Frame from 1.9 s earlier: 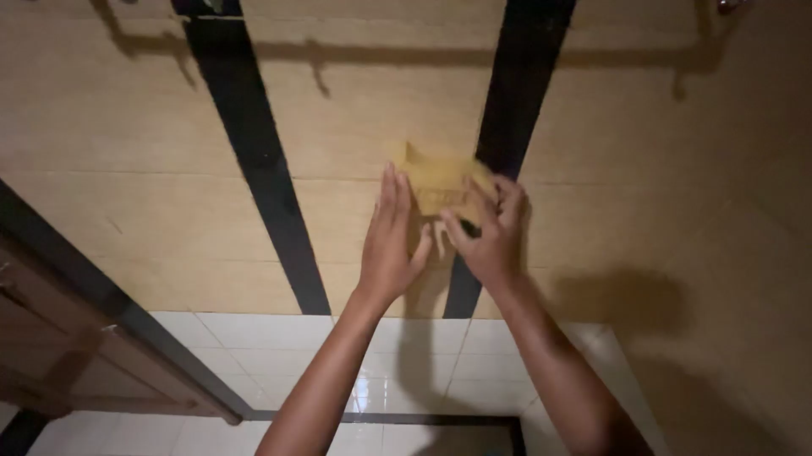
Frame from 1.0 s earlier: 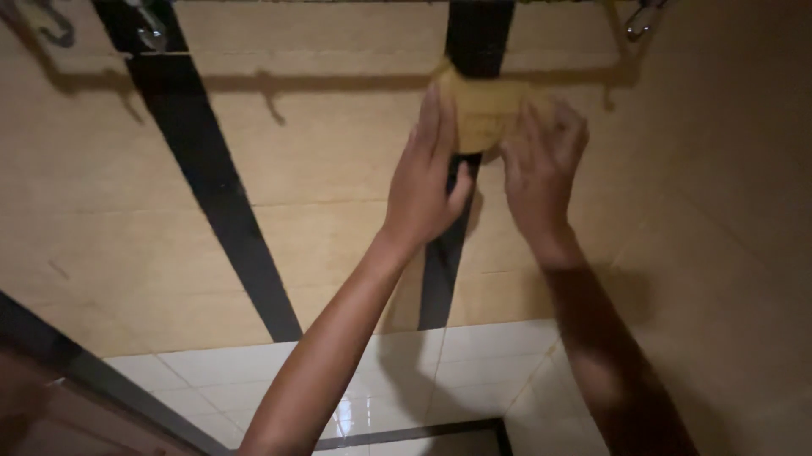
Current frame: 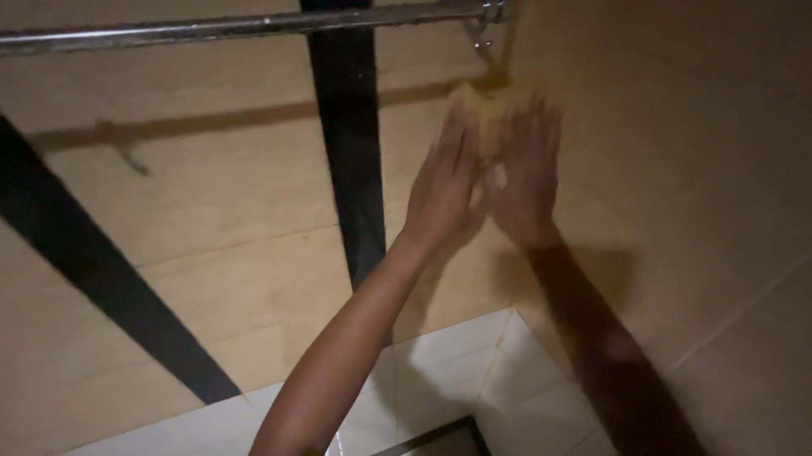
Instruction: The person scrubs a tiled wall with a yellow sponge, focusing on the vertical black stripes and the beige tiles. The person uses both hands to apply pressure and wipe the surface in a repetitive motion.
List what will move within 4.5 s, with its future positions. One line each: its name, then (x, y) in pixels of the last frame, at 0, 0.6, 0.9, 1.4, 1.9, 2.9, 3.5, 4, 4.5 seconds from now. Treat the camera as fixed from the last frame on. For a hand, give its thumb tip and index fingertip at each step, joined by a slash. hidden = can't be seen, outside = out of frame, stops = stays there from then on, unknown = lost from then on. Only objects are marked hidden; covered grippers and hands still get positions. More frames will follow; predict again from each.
yellow sponge: (499, 122) (530, 93) (555, 64) (532, 155) (501, 198) (335, 262) (308, 192) (259, 203) (233, 207)
left hand: (486, 182)/(470, 118) (516, 157)/(504, 98) (538, 127)/(529, 65) (516, 205)/(512, 156) (488, 257)/(478, 201) (318, 320)/(282, 273) (209, 223)/(159, 163) (193, 225)/(136, 168) (118, 248)/(64, 182)
right hand: (494, 158)/(504, 111) (514, 130)/(550, 80) (547, 106)/(570, 53) (518, 180)/(542, 147) (487, 224)/(507, 196) (324, 296)/(324, 263) (282, 230)/(278, 185) (248, 249)/(232, 206) (226, 252)/(206, 213)

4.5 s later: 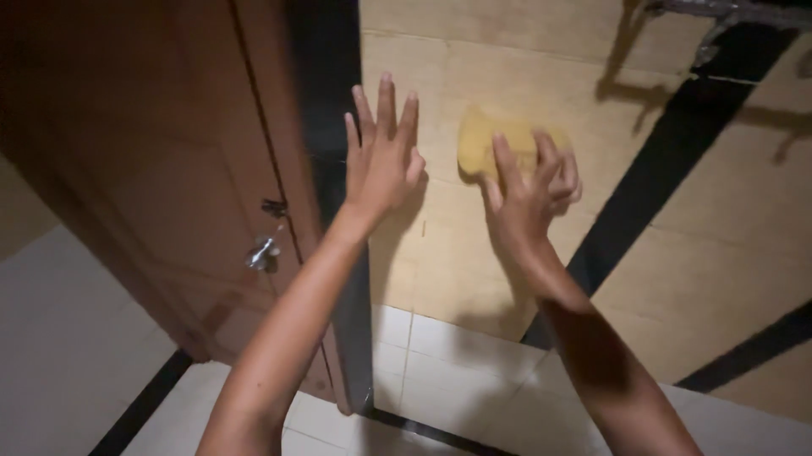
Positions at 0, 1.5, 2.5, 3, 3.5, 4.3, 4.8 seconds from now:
yellow sponge: (511, 147) (382, 137) (429, 278) (577, 249) (560, 329) (624, 261) (598, 314)
left hand: (416, 153)/(416, 92) (371, 195)/(361, 139) (417, 313)/(409, 275) (539, 297)/(547, 247) (541, 370)/(538, 325) (604, 307)/(599, 254) (572, 358)/(574, 311)
right hand: (484, 183)/(492, 145) (381, 153)/(367, 133) (439, 302)/(447, 278) (600, 276)/(621, 256) (575, 349)/(584, 334) (642, 281)/(658, 261) (613, 332)/(628, 311)

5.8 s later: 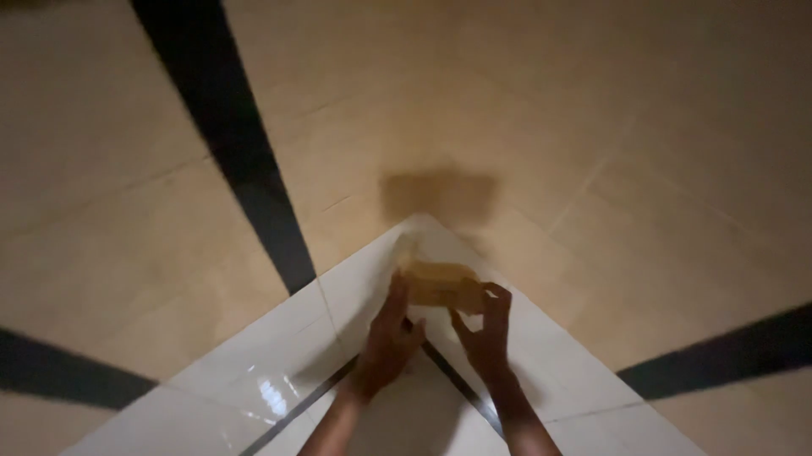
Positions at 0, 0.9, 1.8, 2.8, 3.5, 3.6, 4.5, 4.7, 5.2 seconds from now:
yellow sponge: (440, 284) (543, 311) (705, 254) (633, 264) (707, 205) (682, 227) (709, 165) (681, 186) (599, 253)
left hand: (419, 323)/(407, 275) (501, 353)/(517, 299) (654, 276)/(674, 219) (591, 285)/(602, 241) (649, 238)/(665, 178) (631, 253)/(645, 197) (658, 202)/(676, 132) (632, 212)/(650, 150) (569, 285)/(578, 232)
right hand: (452, 311)/(472, 282) (547, 343)/(579, 321) (700, 286)/(750, 273) (636, 288)/(659, 277) (703, 241)/(733, 221) (685, 259)/(708, 238) (708, 201)/(734, 174) (671, 233)/(684, 197) (606, 292)/(607, 260)

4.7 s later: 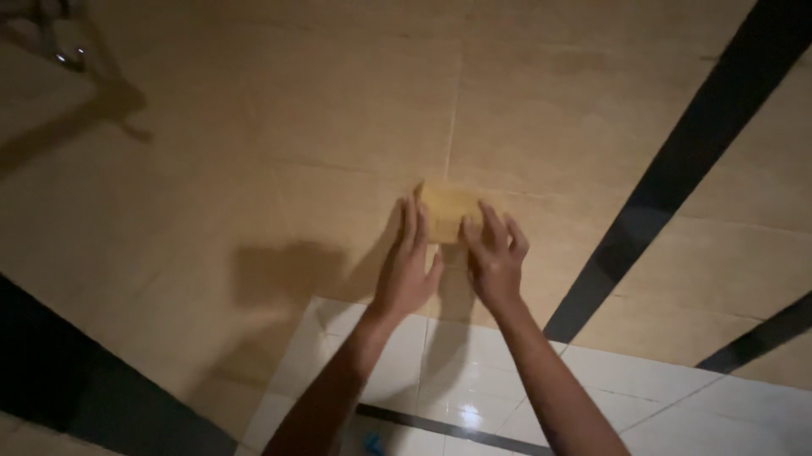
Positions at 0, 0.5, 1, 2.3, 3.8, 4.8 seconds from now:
yellow sponge: (458, 214) (440, 288) (432, 188) (327, 178) (459, 315) (547, 348)
left hand: (438, 251)/(419, 200) (433, 330)/(414, 280) (429, 227)/(412, 182) (333, 223)/(301, 184) (452, 363)/(441, 320) (532, 399)/(528, 348)
right hand: (476, 250)/(465, 221) (465, 316)/(448, 290) (450, 226)/(444, 194) (355, 217)/(336, 188) (469, 349)/(467, 324) (555, 363)/(570, 347)

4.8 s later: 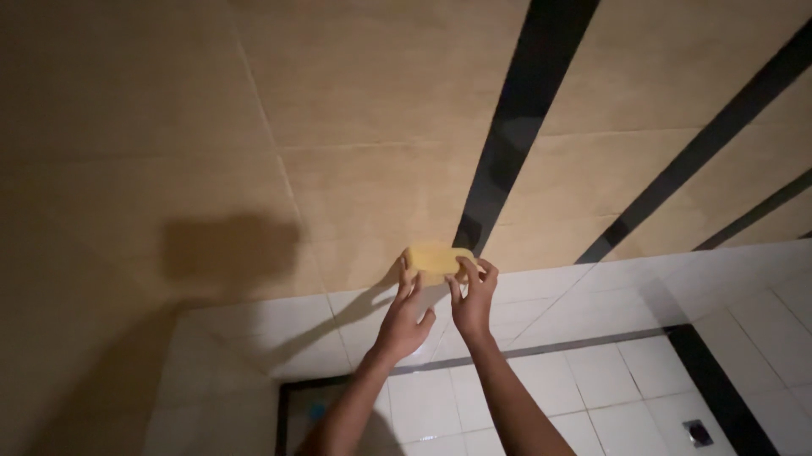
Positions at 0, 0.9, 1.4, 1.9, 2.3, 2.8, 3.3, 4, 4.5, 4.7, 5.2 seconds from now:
yellow sponge: (439, 263) (424, 247) (392, 267) (316, 230) (262, 256) (245, 229) (271, 64) outside outside outside outside
left hand: (432, 311)/(421, 268) (408, 295)/(397, 251) (386, 313)/(367, 276) (319, 276)/(282, 237) (272, 286)/(234, 263) (259, 276)/(214, 240) (256, 119)/(205, 49) (318, 15)/outside outside outside outside
right hand: (449, 276)/(459, 258) (431, 262)/(441, 245) (402, 279)/(403, 261) (328, 248)/(332, 229) (287, 274)/(274, 250) (276, 244)/(260, 224) (316, 88)/(286, 50) outside outside outside outside

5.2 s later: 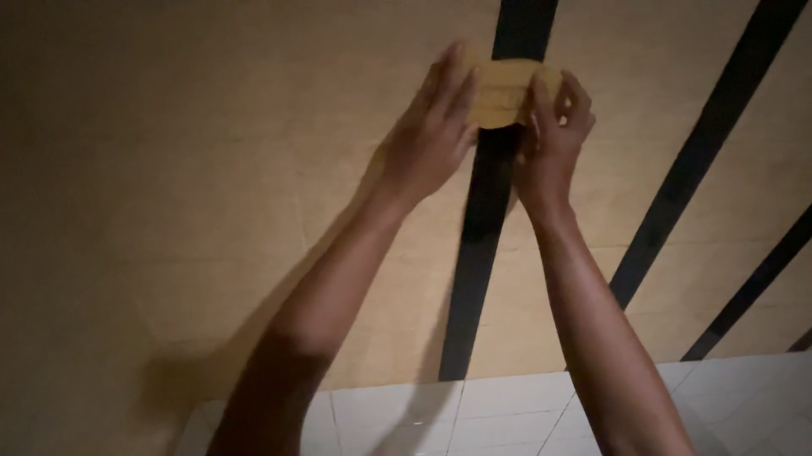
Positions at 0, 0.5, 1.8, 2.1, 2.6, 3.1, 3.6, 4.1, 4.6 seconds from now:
yellow sponge: (510, 92) (492, 180) (504, 223) (512, 170) (495, 243) (523, 205) (488, 253) (475, 218) (439, 203)
left hand: (475, 128)/(473, 66) (463, 209)/(461, 167) (445, 234)/(443, 188) (439, 210)/(437, 164) (432, 211)/(431, 164) (427, 213)/(424, 168) (426, 209)/(426, 163) (416, 220)/(413, 162) (364, 237)/(362, 181)
right hand: (525, 124)/(531, 74) (497, 213)/(514, 172) (472, 246)/(503, 206) (481, 201)/(516, 153) (477, 271)/(496, 239) (495, 228)/(523, 193) (473, 276)/(487, 245) (449, 245)/(476, 211) (419, 228)/(437, 192)

